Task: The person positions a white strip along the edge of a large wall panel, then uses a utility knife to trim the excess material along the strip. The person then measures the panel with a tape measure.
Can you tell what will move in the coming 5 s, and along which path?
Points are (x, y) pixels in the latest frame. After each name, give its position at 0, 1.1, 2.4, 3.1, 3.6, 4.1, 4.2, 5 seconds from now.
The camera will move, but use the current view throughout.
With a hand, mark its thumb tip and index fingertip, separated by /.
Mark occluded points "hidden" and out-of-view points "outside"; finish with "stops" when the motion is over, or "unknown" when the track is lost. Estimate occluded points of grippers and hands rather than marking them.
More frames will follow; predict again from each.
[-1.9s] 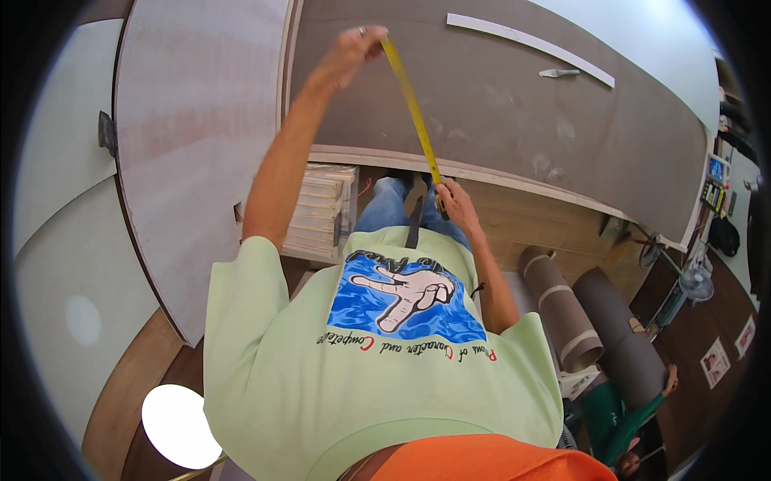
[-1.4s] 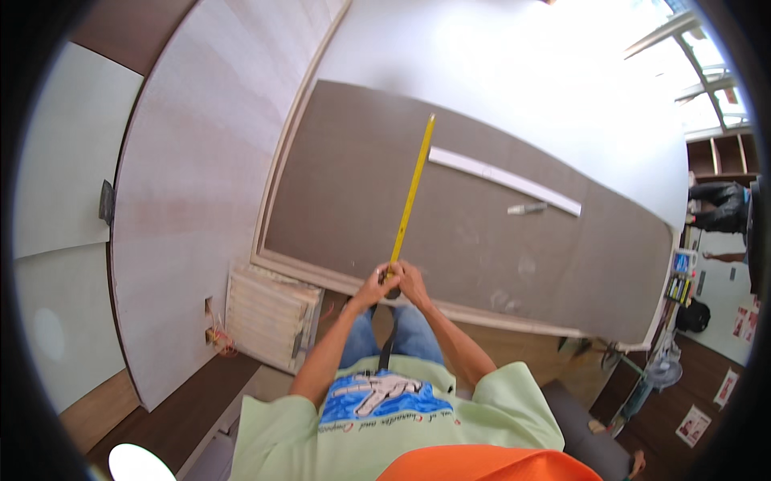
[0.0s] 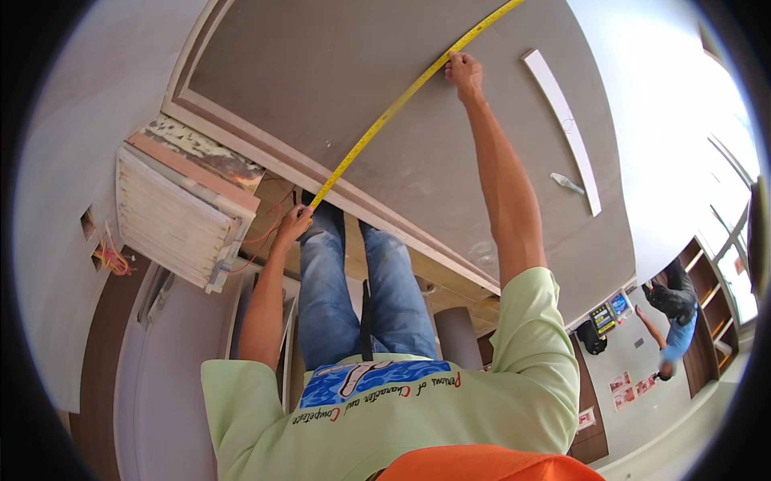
yellow tape measure: (392, 112) (400, 102) (303, 365) (351, 467) outside outside stops
left hand: (311, 207)/(309, 216) (313, 205)/(312, 212) (371, 375)/(378, 371) (410, 459)/(414, 452) outside outside stops
right hand: (448, 53)/(447, 56) (451, 51)/(450, 56) (287, 389)/(287, 386) (329, 469)/(330, 467) (318, 476)/(321, 474) (310, 474)/(311, 471) stops

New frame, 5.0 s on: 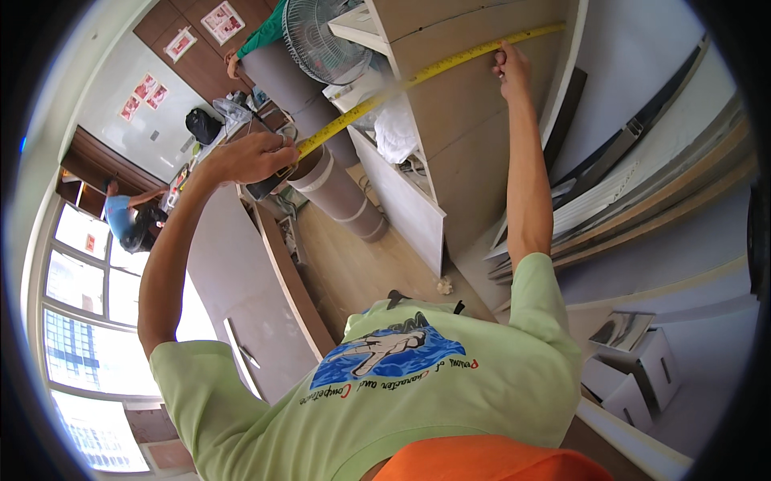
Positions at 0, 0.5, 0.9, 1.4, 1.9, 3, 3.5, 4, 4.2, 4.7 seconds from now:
yellow tape measure: (373, 102) (366, 152) (366, 217) (315, 248) (216, 311) (265, 453) (280, 454) (287, 461) (294, 458) (294, 458)
left hand: (292, 152)/(287, 161) (304, 222)/(309, 216) (333, 294)/(340, 290) (320, 336)/(328, 336) (266, 358)/(274, 356) (266, 453)/(267, 446) (305, 465)/(311, 462) (349, 467)/(354, 469) stops
right hand: (501, 42)/(498, 49) (436, 86)/(436, 96) (367, 212)/(374, 224) (317, 301)/(321, 300) (272, 353)/(272, 349) (311, 412)/(319, 411) (320, 434)/(327, 432) (311, 450)/(316, 449) (314, 451)/(318, 451) (319, 455)/(322, 454)

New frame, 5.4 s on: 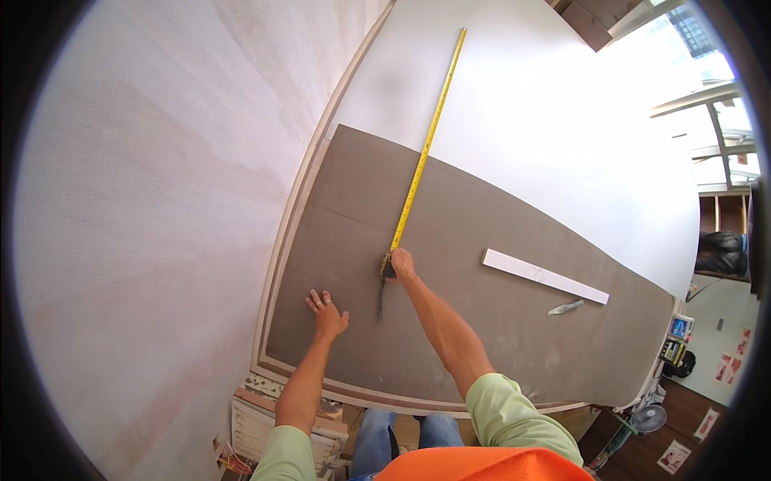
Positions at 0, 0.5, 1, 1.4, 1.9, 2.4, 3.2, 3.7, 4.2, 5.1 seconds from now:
yellow tape measure: (424, 156) (420, 159) (432, 155) (452, 190) (485, 274) (551, 333) (462, 385) (387, 462) outside (357, 470)
left hand: (348, 313)/(324, 290) (345, 313)/(322, 292) (348, 312)/(326, 288) (343, 306)/(327, 289) (411, 410)/(407, 400) (455, 443)/(452, 437) (434, 460)/(433, 455) (426, 467)/(424, 462) (407, 471)/(407, 466) outside/(390, 479)
right hand: (395, 249)/(390, 251) (380, 262)/(387, 255) (390, 255)/(390, 254) (416, 309)/(411, 312) (473, 398)/(469, 397) (542, 415)/(539, 412) (538, 423)/(535, 418) (525, 429)/(524, 423) (491, 444)/(490, 440) (435, 451)/(435, 444)

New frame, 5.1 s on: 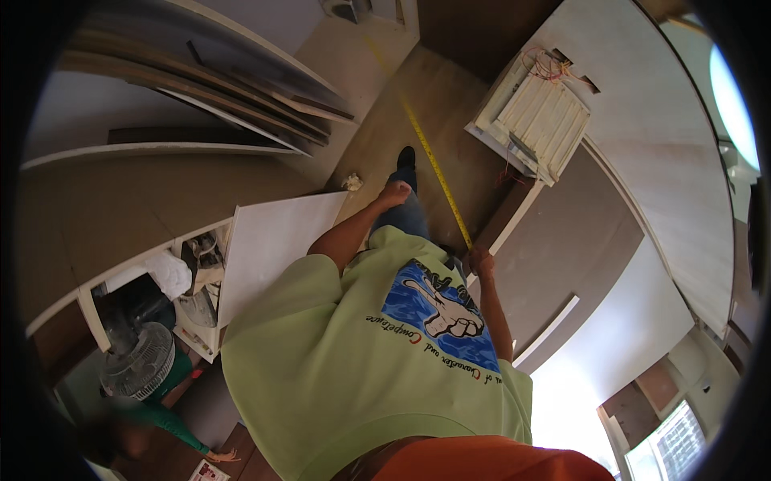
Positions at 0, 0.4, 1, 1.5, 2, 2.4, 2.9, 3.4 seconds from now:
yellow tape measure: (430, 154) (391, 113) (371, 108) (369, 105) (368, 103) (361, 108) (380, 108) (383, 123)
left hand: (411, 188)/(410, 188) (393, 171)/(392, 171) (392, 178)/(392, 171) (387, 175)/(387, 170) (387, 175)/(386, 170) (388, 176)/(387, 172) (388, 183)/(389, 180) (387, 184)/(388, 183)
right hand: (473, 250)/(473, 250) (456, 200)/(458, 202) (432, 143)/(434, 147) (434, 139)/(436, 141) (433, 139)/(435, 141) (420, 145)/(421, 148) (418, 176)/(418, 180) (409, 202)/(409, 206)

